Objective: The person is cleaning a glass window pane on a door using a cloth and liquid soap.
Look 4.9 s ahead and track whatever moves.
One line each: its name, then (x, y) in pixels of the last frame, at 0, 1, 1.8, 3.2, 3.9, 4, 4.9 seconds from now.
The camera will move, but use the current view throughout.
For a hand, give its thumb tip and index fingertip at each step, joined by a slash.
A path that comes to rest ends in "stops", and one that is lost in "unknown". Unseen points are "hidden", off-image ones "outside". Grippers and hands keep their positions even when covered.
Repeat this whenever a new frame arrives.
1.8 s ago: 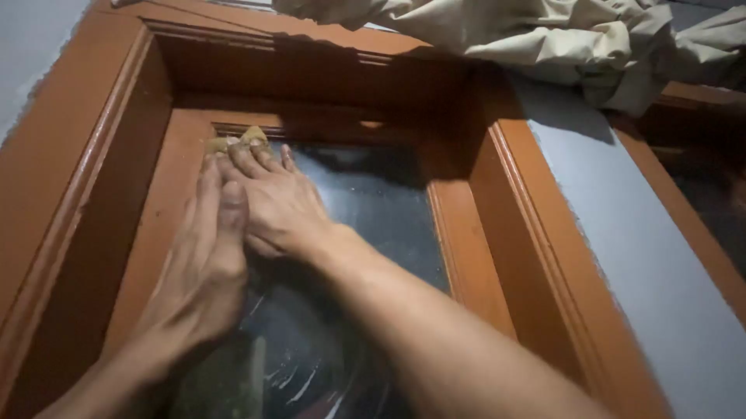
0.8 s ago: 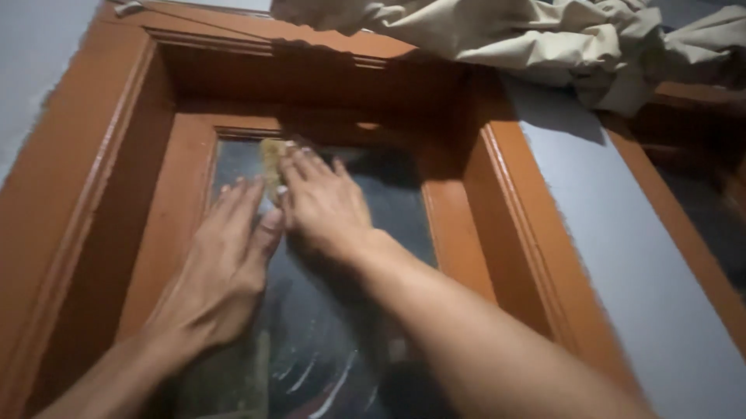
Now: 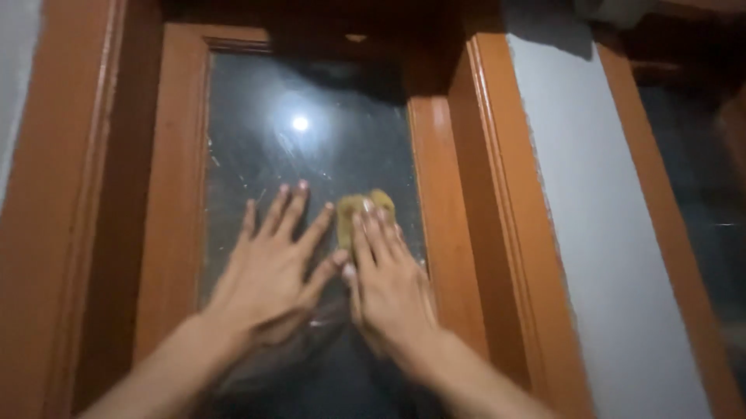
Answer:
yellow cleaning cloth: (364, 221) (372, 304) (335, 320) (296, 417) outside outside outside
left hand: (341, 254)/(327, 198) (313, 408)/(293, 322) outside/(254, 344) outside outside outside outside
right hand: (351, 259)/(362, 209) (326, 361)/(360, 290) (317, 380)/(334, 312) outside outside outside outside

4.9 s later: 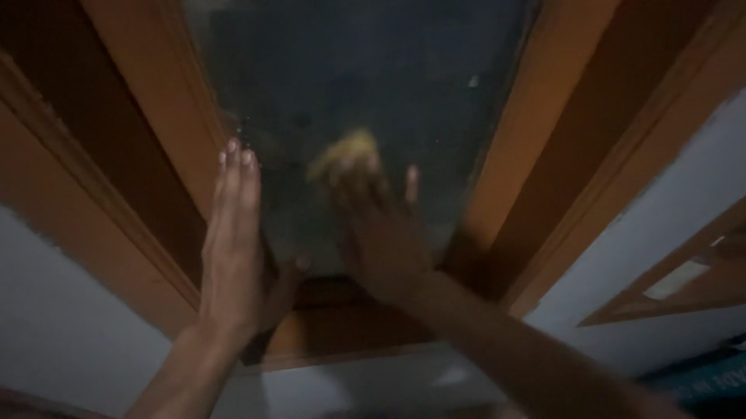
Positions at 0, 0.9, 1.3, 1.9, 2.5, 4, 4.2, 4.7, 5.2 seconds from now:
yellow cleaning cloth: (346, 165) (437, 168) outside hidden hidden hidden hidden hidden hidden
left hand: (307, 247)/(250, 154) (349, 256)/(311, 162) (347, 112)/outside unknown
right hand: (335, 234)/(333, 175) (383, 216)/(424, 163) outside unknown

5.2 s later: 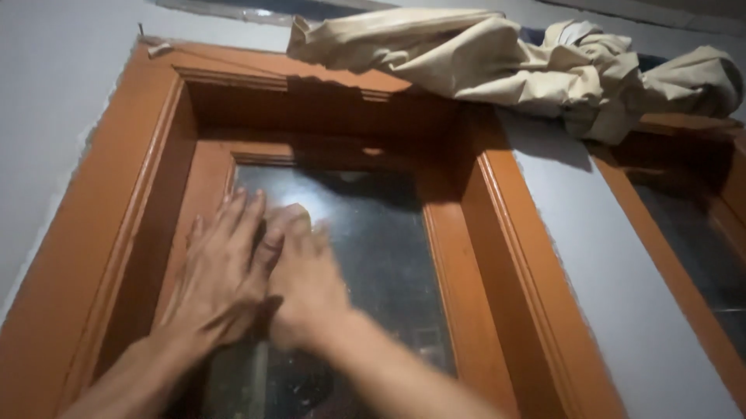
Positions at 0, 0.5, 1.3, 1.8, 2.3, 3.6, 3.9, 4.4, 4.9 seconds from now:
yellow cleaning cloth: (291, 226) (282, 266) (353, 272) (351, 302) (370, 359) outside outside outside outside
left hand: (277, 235)/(253, 193) (274, 262)/(245, 217) (308, 333)/(277, 264) (320, 401)/(301, 318) outside/(298, 338) outside outside outside outside
right hand: (261, 304)/(277, 218) (239, 351)/(268, 260) (309, 318)/(335, 256) (315, 349)/(345, 278) outside/(363, 335) outside outside outside outside

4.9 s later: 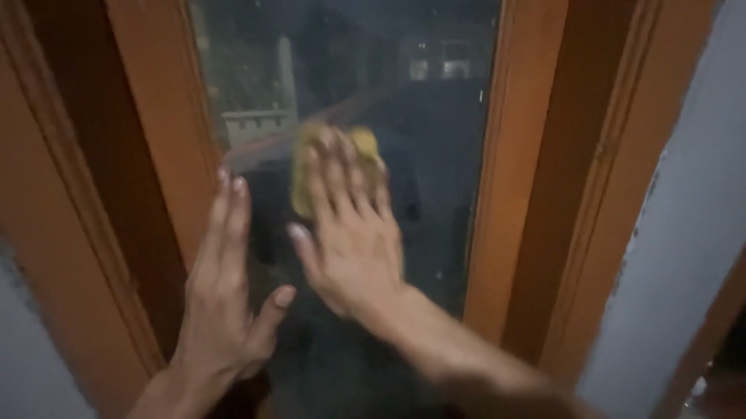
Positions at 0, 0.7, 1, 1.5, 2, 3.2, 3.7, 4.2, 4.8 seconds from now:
yellow cleaning cloth: (335, 166) (267, 223) (363, 210) (412, 195) (396, 211) (312, 166) (272, 49) outside outside
left hand: (293, 276)/(237, 180) (290, 311)/(234, 211) (311, 318)/(269, 226) (322, 333)/(286, 245) (309, 359)/(275, 273) (291, 298)/(245, 202) (269, 186)/(214, 93) (247, 97)/outside (258, 2)/outside
right hand: (291, 227)/(317, 147) (260, 318)/(254, 260) (321, 266)/(344, 196) (347, 257)/(398, 184) (347, 264)/(389, 193) (278, 236)/(292, 141) (243, 142)/(240, 18) (228, 45)/outside (270, 94)/outside

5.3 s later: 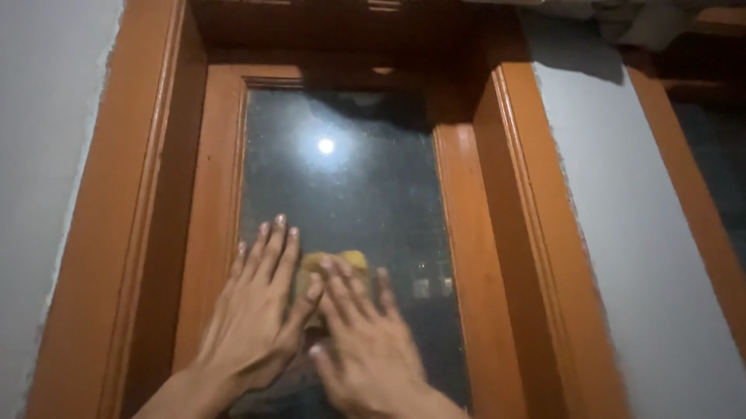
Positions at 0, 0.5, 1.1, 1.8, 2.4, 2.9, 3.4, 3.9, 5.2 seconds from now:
yellow cleaning cloth: (332, 284) (357, 258) (400, 182) (300, 168) (373, 176) (314, 193) (278, 205) hidden (334, 113)
left hand: (320, 283)/(290, 225) (321, 267)/(292, 209) (315, 239)/(284, 191) (301, 224)/(270, 178) (314, 244)/(287, 191) (306, 239)/(281, 188) (269, 207)/(243, 167) (260, 130)/(239, 101) (310, 165)/(270, 120)
right hand: (310, 344)/(322, 273) (328, 303)/(343, 235) (374, 203)/(398, 163) (289, 211)/(288, 161) (354, 201)/(372, 156) (311, 227)/(315, 185) (284, 232)/(272, 222) (223, 204)/(219, 167) (345, 126)/(347, 121)

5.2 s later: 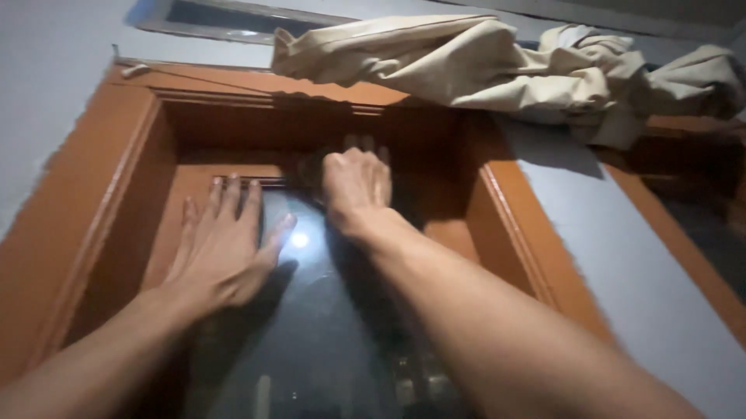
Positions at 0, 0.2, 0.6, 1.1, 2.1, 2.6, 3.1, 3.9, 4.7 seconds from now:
yellow cleaning cloth: (321, 172) (382, 171) hidden hidden outside outside hidden hidden hidden
left hand: (292, 221)/(250, 175) (334, 234)/(296, 187) (387, 255)/(351, 200) (396, 272)/(365, 211) outside outside unknown
right hand: (332, 185)/(334, 181) (382, 175)/(372, 172) (428, 184)/(424, 185) (456, 239)/(454, 232) outside outside unknown

